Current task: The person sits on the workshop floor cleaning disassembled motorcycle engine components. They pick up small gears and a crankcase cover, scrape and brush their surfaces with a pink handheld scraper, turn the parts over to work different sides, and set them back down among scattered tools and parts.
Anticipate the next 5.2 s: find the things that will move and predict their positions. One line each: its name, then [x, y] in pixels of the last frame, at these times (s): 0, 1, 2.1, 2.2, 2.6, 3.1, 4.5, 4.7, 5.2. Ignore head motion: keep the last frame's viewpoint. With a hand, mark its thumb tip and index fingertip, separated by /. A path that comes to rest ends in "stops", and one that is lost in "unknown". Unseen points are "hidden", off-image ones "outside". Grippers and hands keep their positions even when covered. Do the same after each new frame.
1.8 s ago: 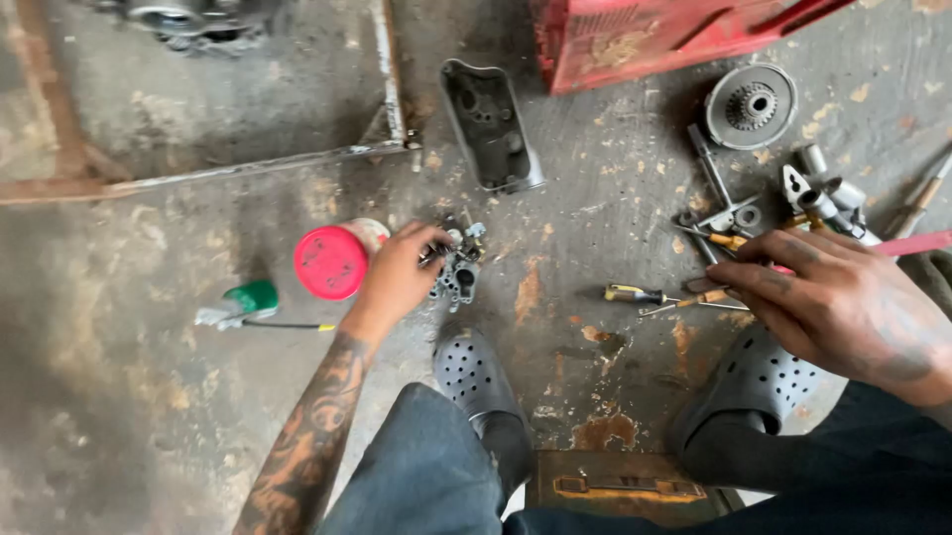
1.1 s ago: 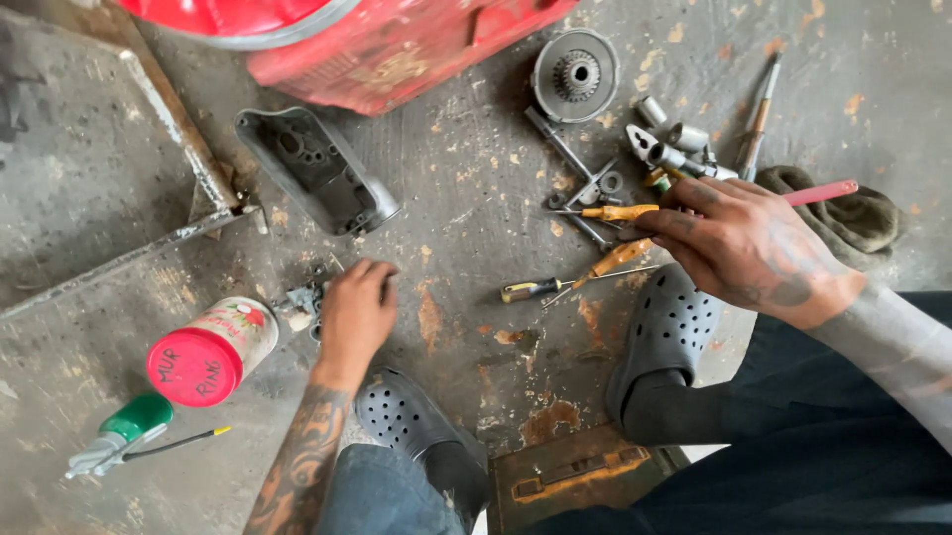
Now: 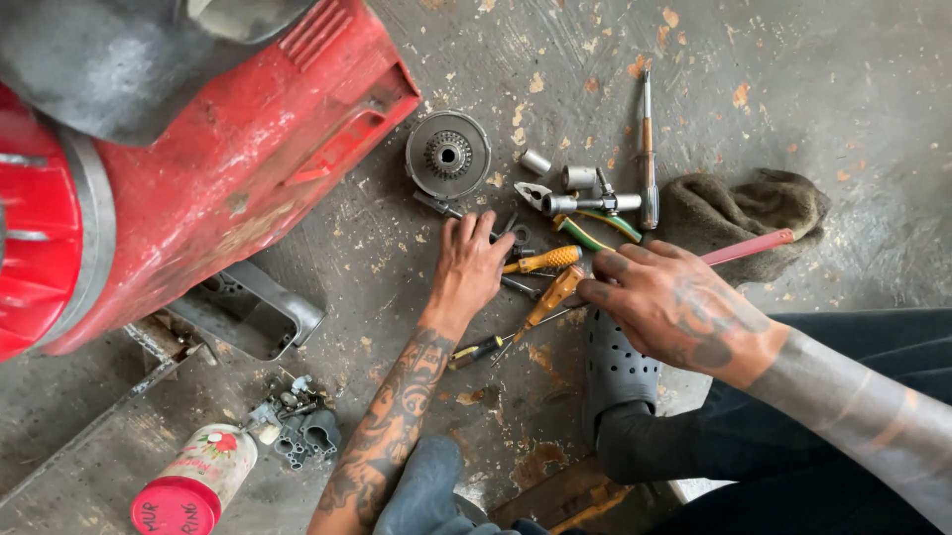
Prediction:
pink-handled scraper: [732, 251] [727, 246] hidden hidden hidden hidden outside outside hidden
left hand: [498, 259]/[506, 240] [473, 272]/[480, 247] outside unknown
right hand: [604, 301]/[595, 298] [606, 289]/[567, 283] unknown

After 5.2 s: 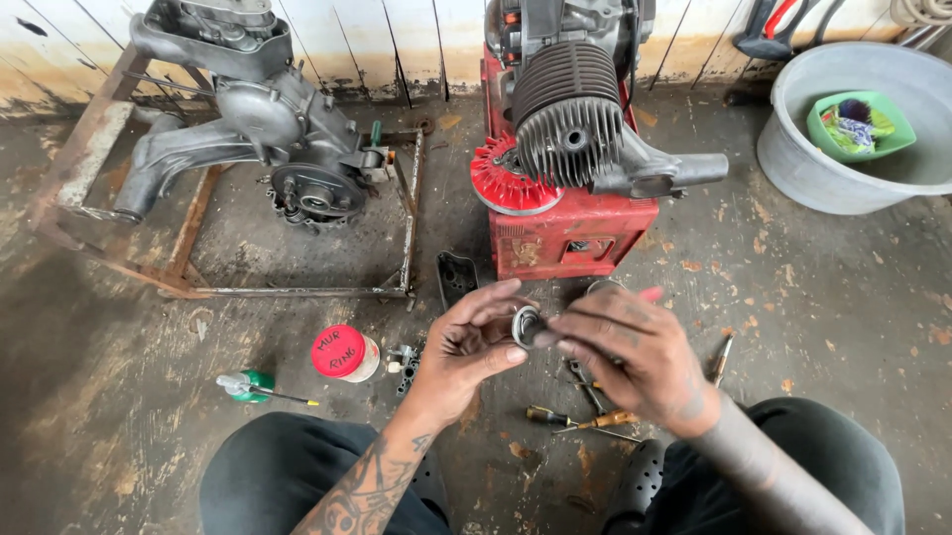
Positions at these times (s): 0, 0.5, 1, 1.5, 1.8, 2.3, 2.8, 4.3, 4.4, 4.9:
pink-handled scraper: [643, 297] [657, 304] [649, 303] [659, 304] [665, 293] [667, 297] [668, 308] [669, 398] [650, 393] [580, 410]
small round metal cap: [527, 327] [538, 340] [537, 337] [531, 330] [534, 330] [541, 341] [533, 334] [452, 396] [457, 416] [472, 447]
left hand: [527, 355]/[513, 281] [529, 366]/[529, 316] [539, 366]/[535, 308] [532, 357]/[527, 309] [529, 360]/[526, 310] [537, 372]/[534, 309] [531, 363]/[528, 311] [450, 409]/[447, 381] [461, 440]/[455, 402] [478, 489]/[480, 415]
right hand: [563, 338]/[550, 329] [565, 338]/[552, 327] [559, 346]/[538, 336] [568, 344]/[553, 332] [584, 335]/[565, 313] [576, 340]/[554, 310] [569, 346]/[556, 318] [582, 414]/[569, 397] [562, 410]/[551, 394] [508, 462]/[483, 433]

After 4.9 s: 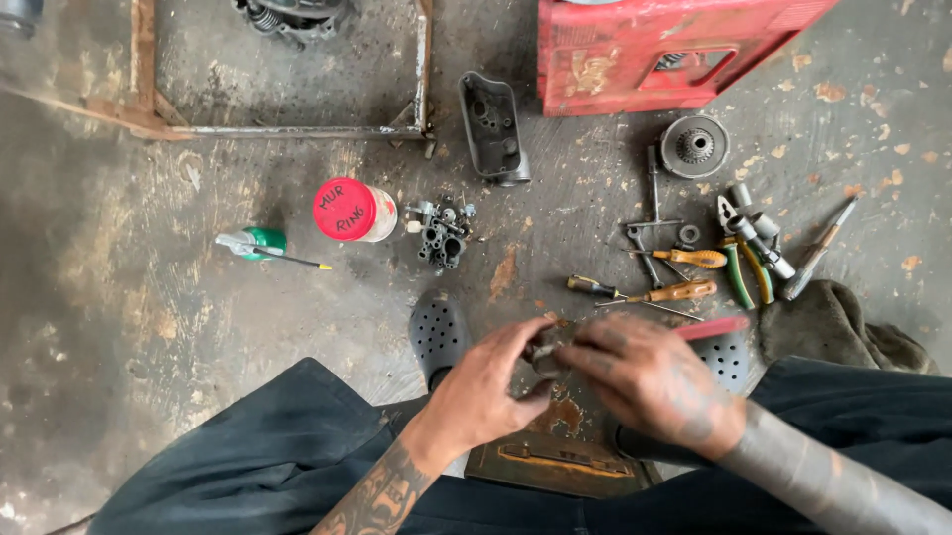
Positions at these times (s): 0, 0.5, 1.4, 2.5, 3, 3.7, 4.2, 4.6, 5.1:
pink-handled scraper: [702, 328] [665, 288] [685, 275] [840, 381] [891, 400] [897, 400] [881, 379] [777, 262] outside
small round metal cap: [541, 354] [528, 357] [510, 338] [475, 200] hidden hidden hidden hidden hidden
small toothed metal gear: [689, 233] [689, 233] [689, 233] [689, 233] [689, 233] [708, 219] [726, 205] [780, 201] [832, 207]
left hand: [547, 400]/[553, 318] [531, 388]/[522, 308] [507, 360]/[514, 305] [476, 203]/[478, 184] [679, 250]/[707, 240] [673, 244]/[691, 235] [720, 227]/[744, 190] [771, 206]/[798, 163] [807, 266]/[834, 139]
right hand: [590, 381]/[559, 347] [575, 349]/[544, 319] [582, 320]/[564, 307] [712, 368]/[709, 358] [760, 344]/[760, 331] [771, 340]/[770, 332] [758, 334]/[764, 323] [754, 264]/[758, 241] outside

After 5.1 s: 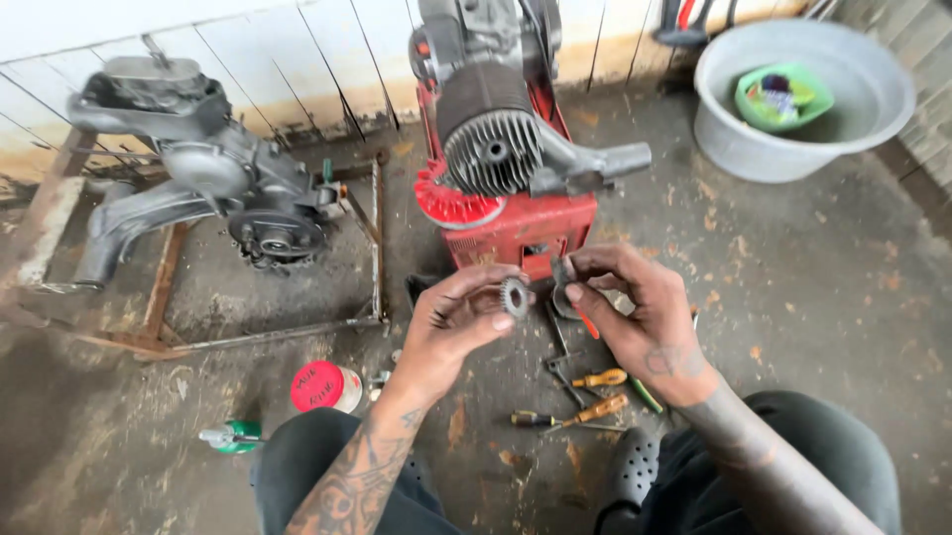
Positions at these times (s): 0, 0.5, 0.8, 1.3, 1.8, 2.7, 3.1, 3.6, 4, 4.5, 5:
pink-handled scraper: [580, 309] [548, 308] [479, 320] hidden hidden [535, 282] [535, 275] [541, 275] [520, 296] stops
small toothed metal gear: [515, 297] [487, 300] [464, 315] [456, 323] [452, 320] [470, 345] [472, 346] [476, 350] [475, 357] [470, 359] [465, 353]
left hand: [510, 321]/[510, 273] [494, 330]/[474, 285] [474, 345]/[450, 304] [465, 347]/[442, 307] [465, 352]/[435, 309] [477, 381]/[458, 328] [479, 380]/[463, 326] [479, 384]/[465, 339] [483, 391]/[471, 340] [476, 387]/[461, 338] [471, 384]/[452, 331]
right hand: [567, 291]/[566, 266] [499, 295]/[495, 282] [481, 311]/[471, 299] [484, 324]/[472, 313] [496, 334]/[479, 310] [510, 354]/[487, 332] [512, 338]/[489, 318] [515, 332]/[493, 312] [498, 371]/[477, 353] stops

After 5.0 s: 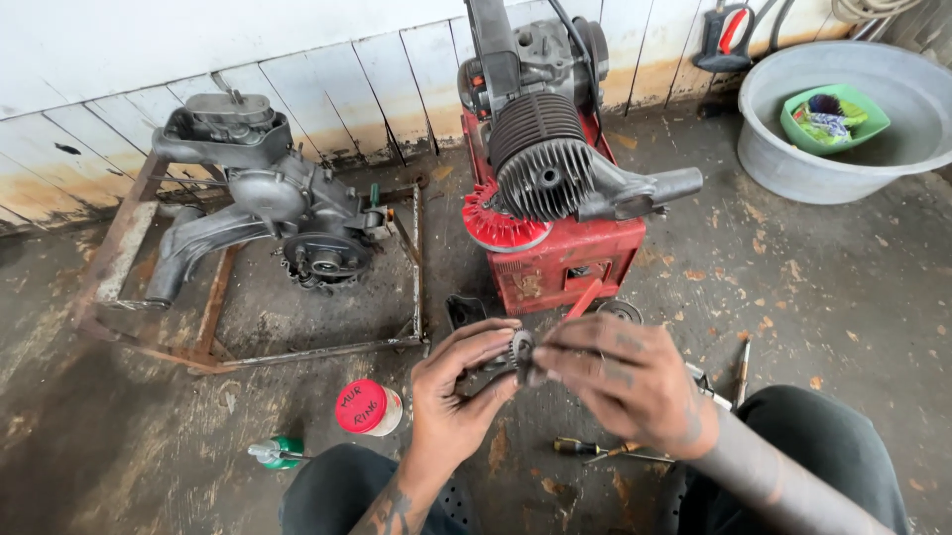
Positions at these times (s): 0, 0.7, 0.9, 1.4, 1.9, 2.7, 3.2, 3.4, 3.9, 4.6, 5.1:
pink-handled scraper: [582, 303] [586, 302] [586, 293] [587, 296] hidden hidden hidden hidden hidden [608, 305] [612, 300]
small toothed metal gear: [522, 354] [519, 347] [519, 344] [525, 354] [530, 355] [508, 339] [526, 348] [523, 348] [514, 345] [532, 362] [538, 367]
left hand: [527, 383]/[511, 333] [529, 380]/[509, 330] [527, 376]/[508, 331] [532, 388]/[515, 343] [534, 389]/[520, 340] [495, 360]/[497, 350] [533, 379]/[520, 330] [530, 379]/[516, 330] [522, 378]/[505, 329] [536, 390]/[527, 340] [542, 400]/[532, 351]
right hand: [556, 373]/[539, 354] [559, 358]/[543, 339] [556, 350]/[542, 329] [566, 351]/[547, 329] [564, 350]/[545, 325] [564, 349]/[555, 327] [559, 341]/[543, 320] [559, 350]/[542, 323] [561, 354]/[547, 332] [565, 371]/[545, 350] [580, 366]/[550, 343]

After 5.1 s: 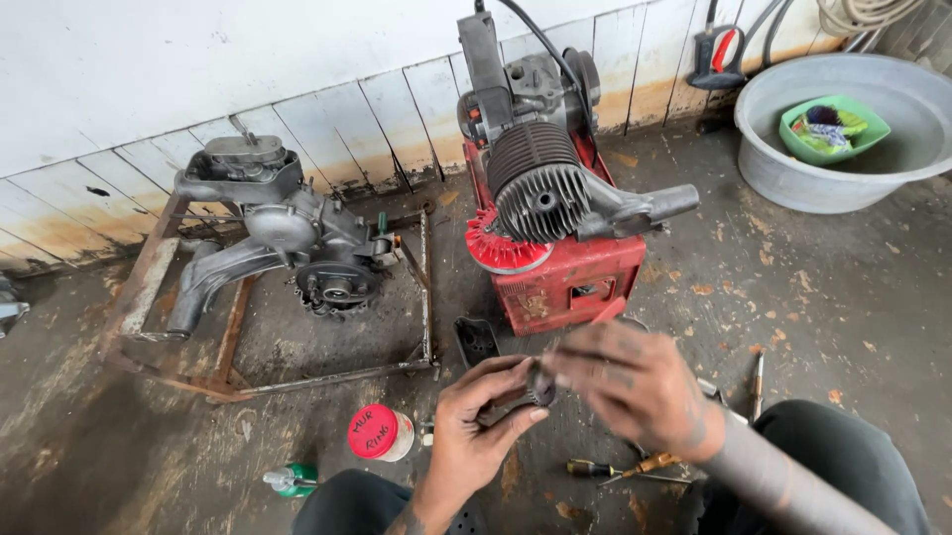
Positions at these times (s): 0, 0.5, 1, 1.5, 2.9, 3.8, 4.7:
small toothed metal gear: [540, 382] [532, 374] [524, 367] [526, 369] [529, 372] [485, 385] [476, 368]
left hand: [546, 416]/[533, 367] [538, 404]/[524, 356] [534, 399]/[515, 352] [536, 400]/[516, 355] [531, 402]/[523, 353] [493, 414]/[485, 371] [475, 402]/[461, 351]
right hand: [579, 380]/[548, 359] [568, 366]/[548, 347] [568, 369]/[551, 350] [575, 368]/[552, 350] [572, 356]/[555, 335] [567, 379]/[546, 362] [553, 378]/[533, 359]

